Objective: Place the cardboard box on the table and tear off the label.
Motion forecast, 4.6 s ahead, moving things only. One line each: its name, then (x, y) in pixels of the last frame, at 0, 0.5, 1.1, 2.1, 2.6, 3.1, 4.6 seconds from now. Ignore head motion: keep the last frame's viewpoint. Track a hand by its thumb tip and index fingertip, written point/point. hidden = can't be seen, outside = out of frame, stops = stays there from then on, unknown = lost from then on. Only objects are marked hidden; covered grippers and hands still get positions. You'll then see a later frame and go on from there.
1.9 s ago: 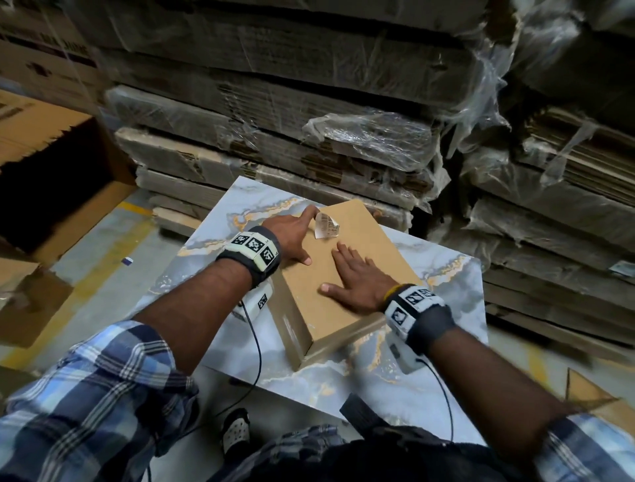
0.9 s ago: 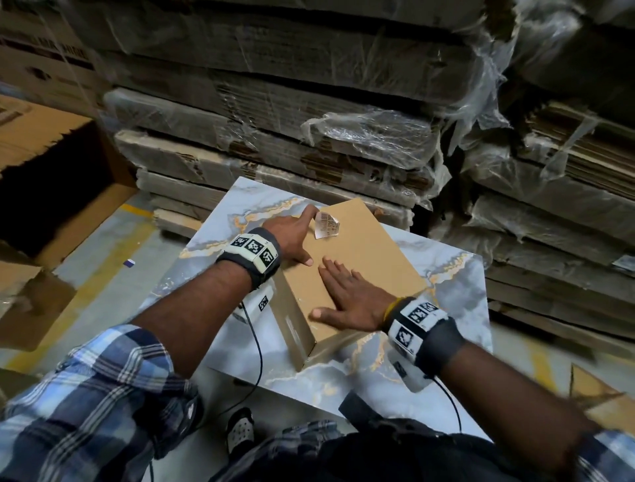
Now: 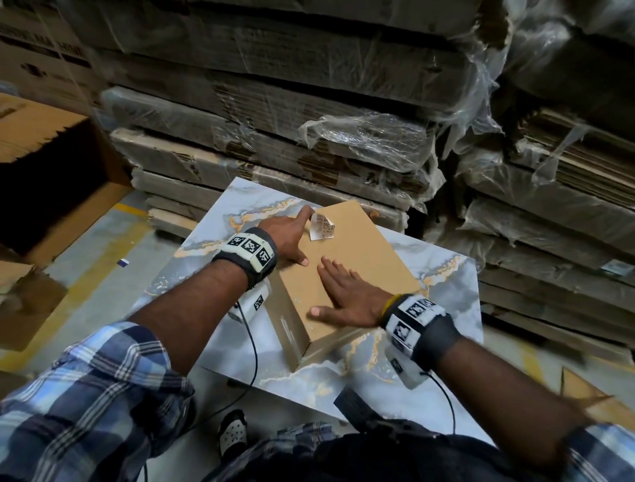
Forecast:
left hand: (307, 262)/(309, 216) (307, 262)/(306, 217) (307, 264)/(308, 218) (307, 264)/(306, 215) (306, 265)/(305, 217) (306, 265)/(306, 217) (321, 245)/(305, 229)
right hand: (313, 315)/(321, 268) (328, 332)/(329, 282) (332, 304)/(337, 265) (309, 295)/(321, 253) (307, 301)/(318, 259) (308, 312)/(316, 266) (352, 269)/(356, 242)

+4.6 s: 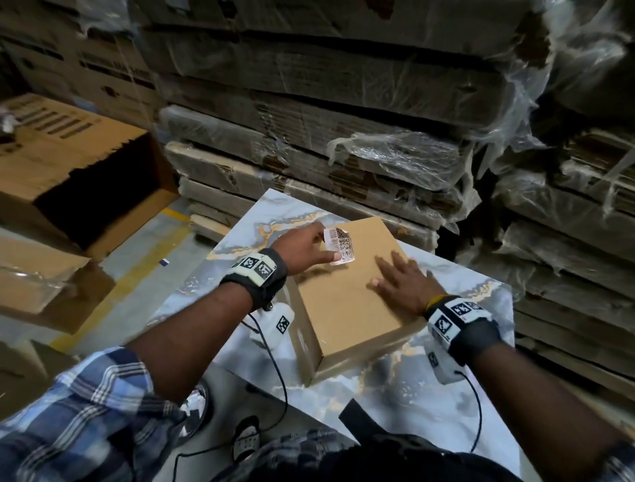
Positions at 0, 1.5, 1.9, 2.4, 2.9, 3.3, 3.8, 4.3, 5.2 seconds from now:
plain brown cardboard box: (352, 296) outside outside outside outside stops
crumpled white barcode label: (339, 245) outside outside outside outside (22, 393) (138, 414) (168, 417) (179, 415)
left hand: (339, 256)/(325, 240) outside outside outside outside (11, 396)/(14, 404) (137, 419)/(133, 428) (173, 427)/(154, 421) (173, 432)/(173, 427)
right hand: (369, 283)/(377, 257) outside outside outside outside (54, 382)/(63, 382) (151, 407)/(155, 408) (176, 412)/(183, 412) (176, 412)/(182, 414)

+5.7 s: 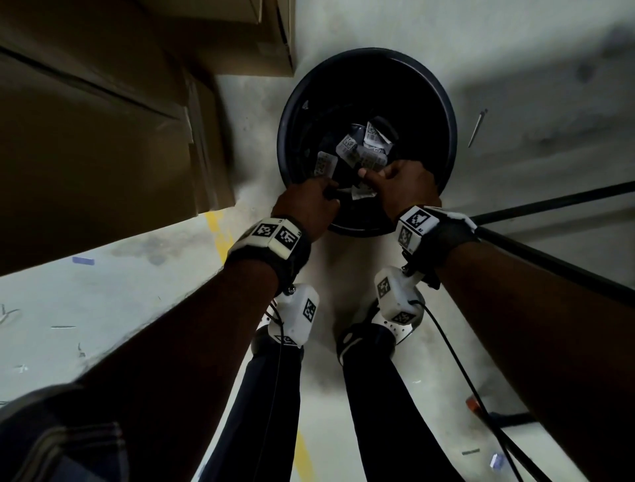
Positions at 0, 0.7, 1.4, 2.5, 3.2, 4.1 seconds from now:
left hand: (339, 200)/(339, 185) (359, 197)/(365, 184) unknown
right hand: (363, 166)/(377, 185) (406, 177)/(398, 183) unknown

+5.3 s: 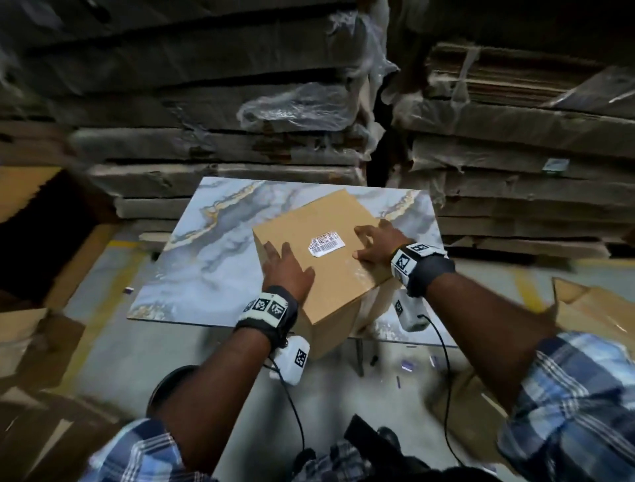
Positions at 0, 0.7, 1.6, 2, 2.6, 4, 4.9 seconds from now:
taped brown cardboard box: (325, 266) (321, 237) (326, 226) stops
white barcode label: (325, 244) (324, 217) stops
left hand: (310, 269)/(287, 239) (339, 233)/(326, 208) (317, 231)/(316, 195) (315, 237)/(316, 195) (307, 238)/(312, 193) stops
right hand: (354, 254)/(361, 230) (356, 209)/(357, 193) (331, 219)/(328, 192) (327, 210)/(326, 195) (328, 216)/(324, 200) stops

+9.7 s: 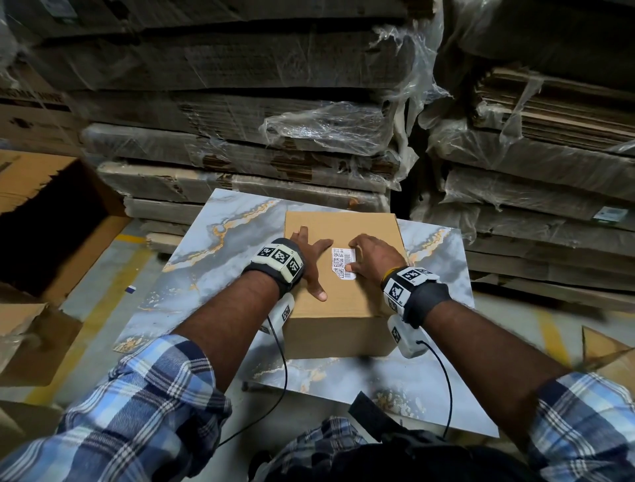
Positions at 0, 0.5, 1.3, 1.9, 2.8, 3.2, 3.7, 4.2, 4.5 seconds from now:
left hand: (319, 300)/(328, 239) (319, 301)/(328, 239) (319, 300)/(328, 239) (319, 300)/(328, 240) (321, 300)/(328, 239) (336, 294)/(331, 240) (336, 292)/(331, 244) (329, 254)/(335, 252) (328, 253)/(334, 252)
right hand: (349, 266)/(354, 245) (348, 265)/(360, 250) (348, 265)/(355, 252) (361, 243)/(361, 240) (349, 251)/(353, 244) (351, 243)/(350, 243) (353, 243)/(352, 243) (353, 250)/(353, 241) (352, 261)/(356, 254)

